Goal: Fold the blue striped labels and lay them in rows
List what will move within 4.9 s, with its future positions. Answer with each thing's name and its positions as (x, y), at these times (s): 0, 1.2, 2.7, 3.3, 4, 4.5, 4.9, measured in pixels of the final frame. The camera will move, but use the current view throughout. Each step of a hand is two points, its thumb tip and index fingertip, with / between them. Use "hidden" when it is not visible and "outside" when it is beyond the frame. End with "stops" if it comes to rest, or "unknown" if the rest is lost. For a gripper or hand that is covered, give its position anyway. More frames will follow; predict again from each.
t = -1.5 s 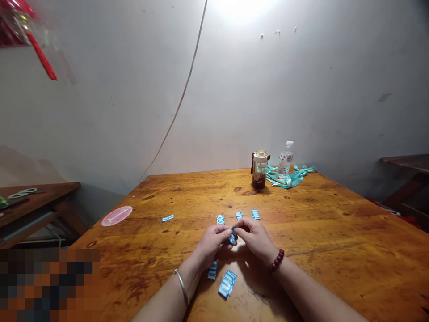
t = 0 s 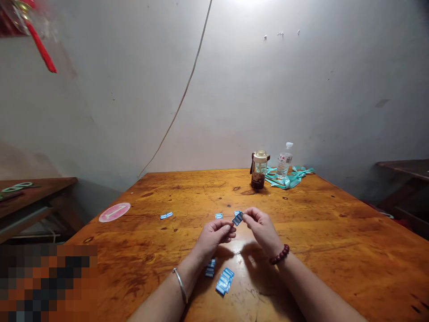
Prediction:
blue striped label stack: (238, 218) (241, 236) stops
blue striped label stack: (225, 281) (225, 277) (229, 226) (229, 226) (229, 230) (228, 229) (219, 221)
left hand: (231, 224)/(233, 225) (212, 254)/(218, 254) (230, 227)/(232, 227) (230, 226)/(231, 227) (228, 225)/(231, 227) (227, 223)/(228, 226) (224, 219)/(227, 222)
right hand: (244, 216)/(244, 221) (227, 282)/(223, 274) (234, 222)/(235, 231) (236, 228)/(228, 224) (233, 227)/(235, 231) (231, 229)/(235, 232) (238, 221)/(237, 225)

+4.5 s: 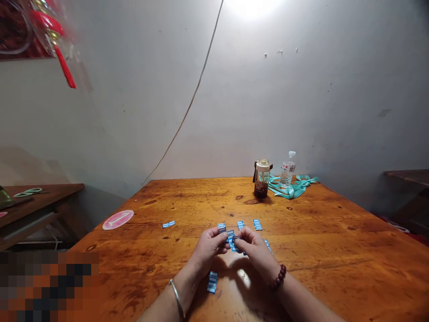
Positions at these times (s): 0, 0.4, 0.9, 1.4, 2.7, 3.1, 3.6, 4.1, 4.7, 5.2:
blue striped label stack: (231, 240) (222, 232) (232, 241) (232, 243) (209, 220) (232, 241) (234, 242) (234, 242) (233, 239) (229, 240)
left hand: (230, 233)/(231, 236) (227, 230)/(230, 233) (238, 242)/(235, 246) (233, 240)/(240, 235) (211, 222)/(211, 221) (235, 243)/(236, 245) (234, 243)/(238, 248) (234, 242)/(236, 245) (233, 238)/(233, 239) (228, 231)/(234, 240)
right hand: (234, 240)/(238, 243) (241, 232)/(240, 236) (234, 236)/(237, 242) (236, 238)/(238, 243) (217, 277)/(217, 280) (234, 247)/(237, 252) (233, 247)/(230, 239) (233, 244)/(229, 240) (235, 239)/(234, 238) (237, 237)/(235, 242)

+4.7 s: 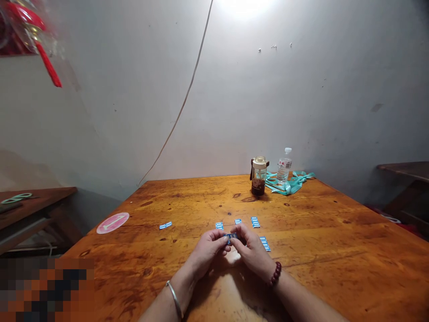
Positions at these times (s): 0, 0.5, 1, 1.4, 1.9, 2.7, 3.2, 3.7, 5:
blue striped label stack: (231, 238) (227, 240) (228, 235) (230, 236) (221, 253) (221, 246) (221, 246) (221, 246) hidden
left hand: (231, 237)/(231, 238) (225, 231)/(232, 239) (227, 232)/(229, 236) (230, 235)/(232, 238) (208, 220)/(210, 222) (215, 224)/(217, 231) (237, 242)/(240, 242) (232, 239)/(236, 242) (250, 256)/(254, 240)
right hand: (233, 238)/(231, 237) (234, 236)/(233, 242) (236, 231)/(234, 230) (235, 232)/(232, 236) (228, 242)/(226, 248) (256, 216)/(254, 216) (253, 220)/(247, 211) (240, 227)/(236, 227) (257, 224)/(253, 213)

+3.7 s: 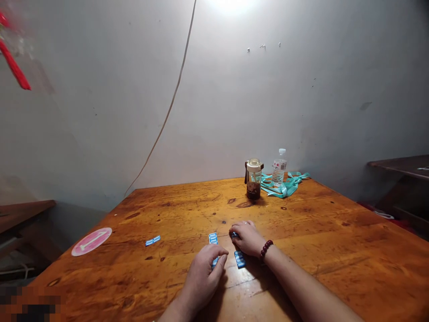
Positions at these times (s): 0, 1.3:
left hand: (226, 257)/(231, 260) (248, 274)/(252, 255)
right hand: (236, 238)/(231, 239) (255, 234)/(249, 222)

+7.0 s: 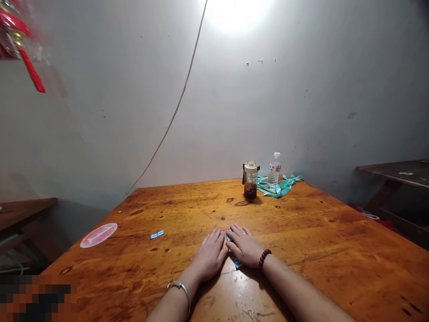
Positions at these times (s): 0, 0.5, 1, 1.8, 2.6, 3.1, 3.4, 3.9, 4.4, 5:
heap of blue striped labels: hidden (233, 257) (235, 274) (234, 269) (237, 280) stops
blue striped label: hidden hidden hidden hidden hidden hidden (235, 255) (231, 244) (230, 240) (230, 240)
left hand: (226, 245)/(224, 231) (229, 244)/(228, 231) (229, 241)/(226, 229) (228, 262)/(227, 237) (228, 277)/(229, 265) unknown
right hand: (229, 239)/(227, 233) (231, 240)/(227, 232) (236, 232)/(228, 229) (244, 252)/(239, 246) (242, 276)/(236, 264) (236, 270)/(232, 261) (237, 256)/(239, 258) (233, 245)/(233, 249) (233, 239)/(236, 245) (232, 239)/(235, 244)

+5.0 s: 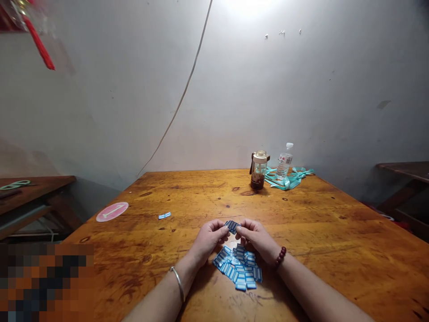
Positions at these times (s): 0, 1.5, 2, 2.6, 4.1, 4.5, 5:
blue striped label: (234, 227) (241, 221) (239, 225) (229, 226) (225, 222) (229, 225) (232, 229)
blue striped label: (229, 225) (229, 225) (233, 235) (233, 235) (233, 235) (233, 235) hidden
blue striped label: hidden hidden hidden hidden (247, 238) (240, 229) (236, 232)
right hand: (237, 227)/(239, 232) (246, 220)/(247, 222) (243, 223)/(244, 226) (243, 229)/(243, 231) (252, 243)/(255, 240) (243, 230)/(240, 221) (237, 229)/(239, 231)

